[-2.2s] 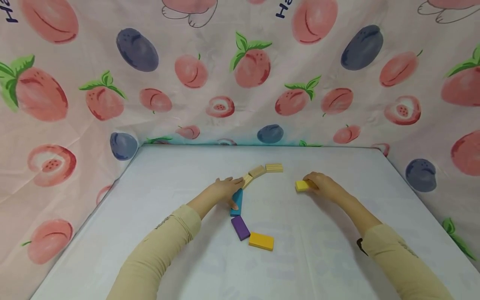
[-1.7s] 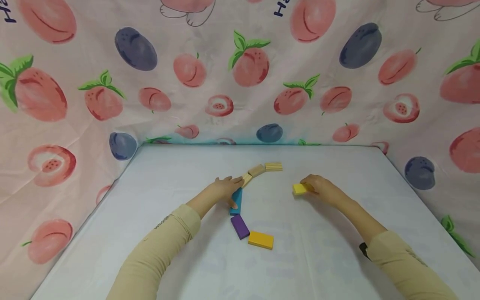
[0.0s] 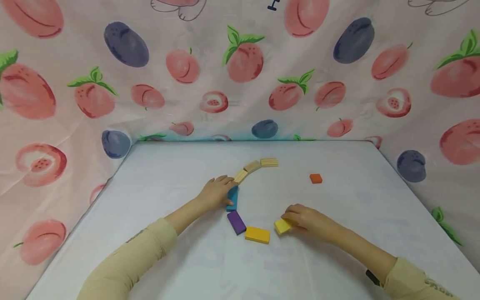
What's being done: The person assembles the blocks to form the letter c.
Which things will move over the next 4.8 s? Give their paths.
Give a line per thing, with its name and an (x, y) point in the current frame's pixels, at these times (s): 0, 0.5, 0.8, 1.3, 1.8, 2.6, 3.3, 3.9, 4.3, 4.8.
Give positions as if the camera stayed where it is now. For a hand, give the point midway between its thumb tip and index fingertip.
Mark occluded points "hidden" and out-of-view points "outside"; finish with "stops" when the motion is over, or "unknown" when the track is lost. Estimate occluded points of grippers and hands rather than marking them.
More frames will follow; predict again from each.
light yellow rectangular block: (284, 225) (283, 230) (283, 231) stops
right hand: (288, 224) (286, 229) (285, 230) (285, 236) (285, 236) (284, 235) (283, 236) (288, 229) (292, 218) (303, 201)

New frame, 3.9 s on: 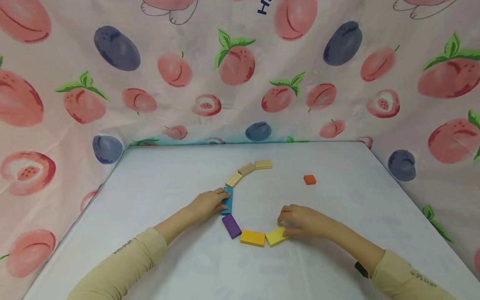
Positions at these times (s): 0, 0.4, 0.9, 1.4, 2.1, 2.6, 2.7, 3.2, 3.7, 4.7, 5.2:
small red-orange square block: (310, 179) (310, 179) (310, 179) (310, 179) (310, 179) (309, 179) (309, 179) (309, 179) (309, 178) (304, 180) (299, 189)
right hand: (283, 230) (287, 220) (297, 202) (310, 183) (312, 176) (312, 177) (311, 177) (310, 179) (310, 177) (306, 180) (301, 186)

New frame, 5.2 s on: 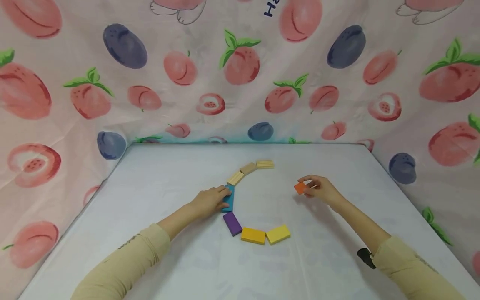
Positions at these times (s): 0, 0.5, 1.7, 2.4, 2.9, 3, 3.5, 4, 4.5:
small red-orange square block: (301, 188) (300, 198) (292, 219) (293, 224) stops
right hand: (302, 186) (301, 195) (294, 217) (296, 221) stops

